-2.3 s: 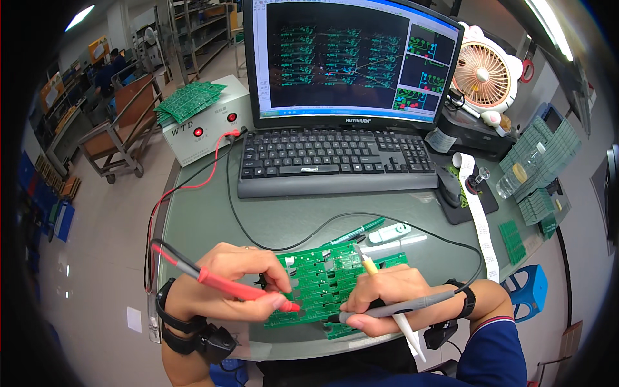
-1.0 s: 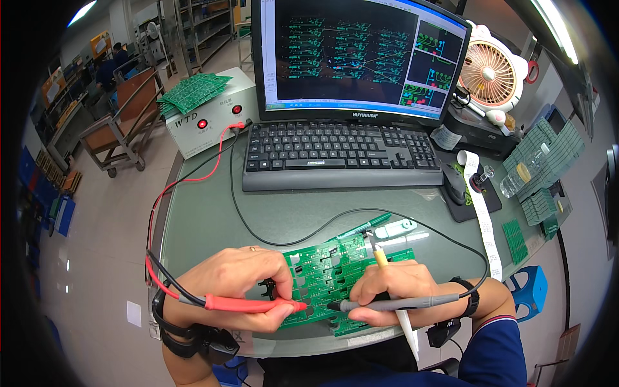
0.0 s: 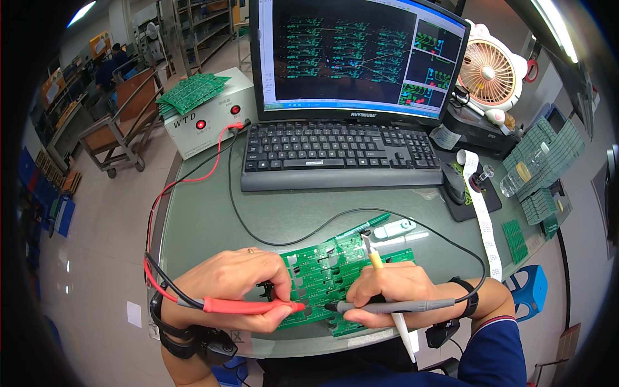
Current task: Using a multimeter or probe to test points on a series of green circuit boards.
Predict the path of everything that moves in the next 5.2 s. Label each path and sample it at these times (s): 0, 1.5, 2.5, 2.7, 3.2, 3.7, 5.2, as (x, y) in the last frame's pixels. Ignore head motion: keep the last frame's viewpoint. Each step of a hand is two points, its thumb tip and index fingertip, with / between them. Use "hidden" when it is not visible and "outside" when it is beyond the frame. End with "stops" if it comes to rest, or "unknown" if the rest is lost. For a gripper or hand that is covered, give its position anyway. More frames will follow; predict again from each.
red test probe: (248, 307) (267, 255) (209, 214) (210, 215) (213, 216) (266, 281) (303, 332)
gray test probe: (389, 307) (294, 197) (179, 203) (179, 203) (180, 200) (235, 249) (276, 323)
white-handled craft knife: (392, 300) (398, 253) (414, 238) (414, 237) (416, 235) (458, 237) (449, 284)
green circuit board panel: (335, 285) (359, 289) (365, 275) (365, 275) (370, 270) (380, 273) (373, 273)
left hand: (283, 312)/(277, 296) (281, 227)/(275, 252) (193, 197)/(186, 200) (195, 197)/(188, 200) (197, 198)/(191, 202) (232, 258)/(303, 297) (348, 323)/(365, 330)
right hand: (346, 319)/(362, 304) (370, 262)/(367, 241) (384, 243)/(380, 231) (384, 244)/(379, 231) (387, 243)/(382, 230) (423, 230)/(410, 209) (388, 299)/(401, 290)

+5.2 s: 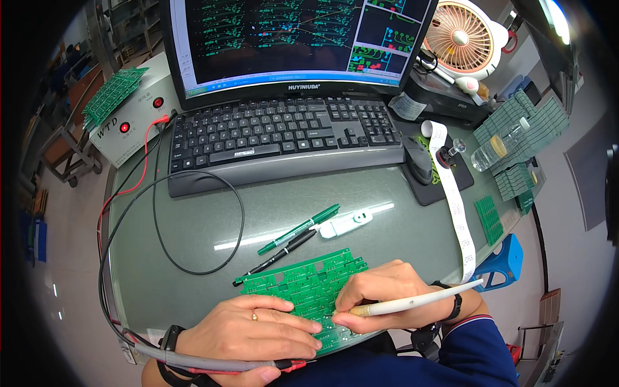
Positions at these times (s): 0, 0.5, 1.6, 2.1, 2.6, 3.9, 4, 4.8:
red test probe: (242, 370) (240, 369) (240, 368) (240, 368) (240, 368) (255, 341) (269, 337) (233, 317)
gray test probe: (213, 364) (213, 363) (210, 361) (210, 361) (210, 361) (274, 281) (302, 275) (376, 285)
white-handled craft knife: (411, 302) (412, 309) (410, 306) (410, 307) (410, 306) (407, 327) (404, 325) (392, 304)
green circuit board panel: (311, 302) (312, 302) (314, 301) (314, 301) (314, 301) (320, 316) stops
left hand: (285, 366)/(314, 356) (283, 363)/(313, 354) (284, 364)/(313, 355) (284, 364)/(314, 356) (284, 366)/(314, 354) (315, 354)/(305, 360) (325, 349)/(316, 352) (284, 325)/(260, 280)
right hand: (338, 320)/(353, 310) (337, 319)/(354, 309) (336, 319)/(351, 309) (335, 320)/(351, 310) (335, 319)/(351, 309) (330, 343)/(296, 301) (322, 346)/(288, 308) (334, 309)/(356, 292)

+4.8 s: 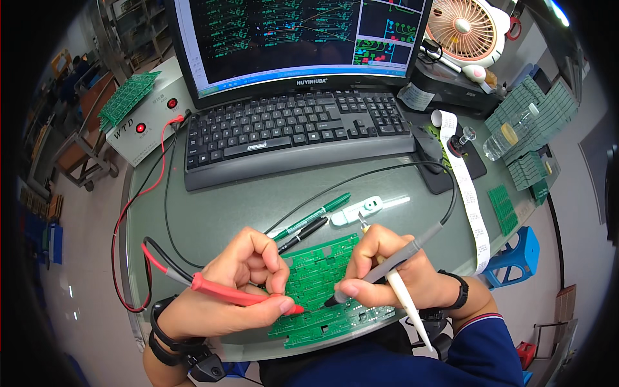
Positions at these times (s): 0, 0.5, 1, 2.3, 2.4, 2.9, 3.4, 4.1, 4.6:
red test probe: (242, 298) (240, 297) (246, 300) (238, 286) (237, 287) (246, 269) stops
gray test probe: (383, 268) (383, 270) (368, 265) (259, 232) (253, 228) (262, 211) (268, 213) stops
white-handled craft knife: (399, 288) (398, 289) (398, 292) (423, 270) (418, 270) (418, 308) (407, 297) stops
green marker pen: (311, 217) (311, 217) (311, 217) (389, 221) (388, 236) (415, 294) (409, 276) stops
left hand: (292, 308)/(270, 263) (292, 307)/(266, 266) (299, 307)/(289, 257) (291, 268)/(318, 286) (287, 268)/(297, 303) (283, 240)/(284, 285) (290, 245)/(282, 289) (291, 245)/(287, 289) (292, 247)/(287, 290)
right hand: (341, 292)/(363, 276) (340, 295)/(363, 279) (328, 291)/(349, 267) (358, 264)/(362, 224) (346, 272)/(353, 234) (370, 330)/(377, 318) (359, 293)/(373, 281) stops

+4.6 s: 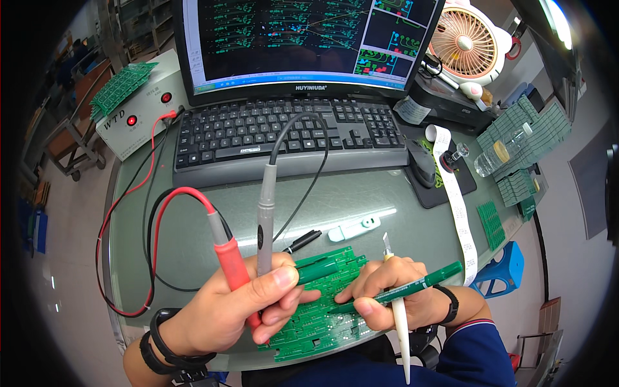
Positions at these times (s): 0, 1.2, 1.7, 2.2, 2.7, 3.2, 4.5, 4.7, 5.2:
red test probe: (241, 284) (241, 294) (241, 292) (241, 291) (246, 293) (244, 291) (167, 226) (172, 215) (203, 224)
gray test probe: (265, 224) (251, 227) (273, 215) (367, 267) (369, 271) (369, 272) (150, 166) (150, 160) (219, 163)
white-handled craft knife: (399, 310) (398, 289) (392, 274) (408, 308) (399, 300) (399, 302) (392, 205) (377, 292) (380, 314)
green marker pen: (401, 290) (365, 229) (357, 207) (350, 188) stops
left hand: (289, 260)/(282, 304) (282, 264)/(281, 303) (289, 265)/(280, 298) (289, 301)/(272, 295) (292, 306)/(279, 285) (292, 304)/(277, 279) (203, 205)/(201, 202) (202, 190)/(201, 194) (228, 199)/(217, 214)
right hand: (349, 306)/(364, 295) (335, 273)/(345, 247) (326, 255)/(317, 218) (340, 294)/(355, 283) (339, 289)/(354, 282) (340, 290)/(354, 282) (365, 185)/(367, 172) (356, 318)/(336, 249) (360, 330)/(341, 273)

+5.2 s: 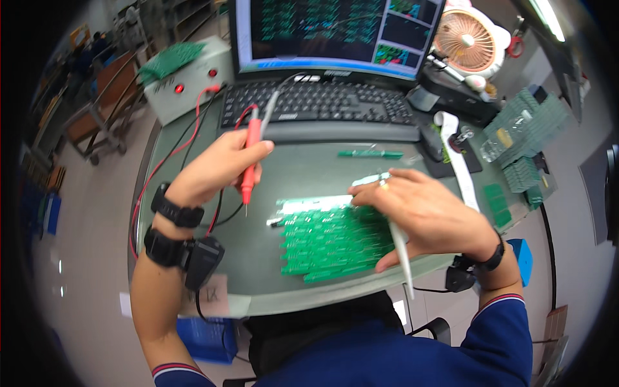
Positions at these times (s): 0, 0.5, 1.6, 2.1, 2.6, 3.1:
red test probe: (251, 160) (254, 195) stops
gray test probe: (267, 116) hidden (298, 187) stops
white-handled craft knife: (399, 242) (416, 258) (476, 199) (507, 213) (496, 208) (492, 205)
green circuit board panel: (340, 235) (383, 230) (497, 199) stops
left hand: (272, 144)/(259, 159) (213, 175)/(202, 168) (273, 323)/(275, 320) (305, 328)/(302, 320) (472, 256)/(474, 231) (467, 253)/(466, 225)
right hand: (381, 264)/(366, 198) (404, 259)/(421, 202) (466, 187)/(468, 188) (495, 199)/(481, 200) (480, 205)/(475, 202) (476, 204)/(479, 202)

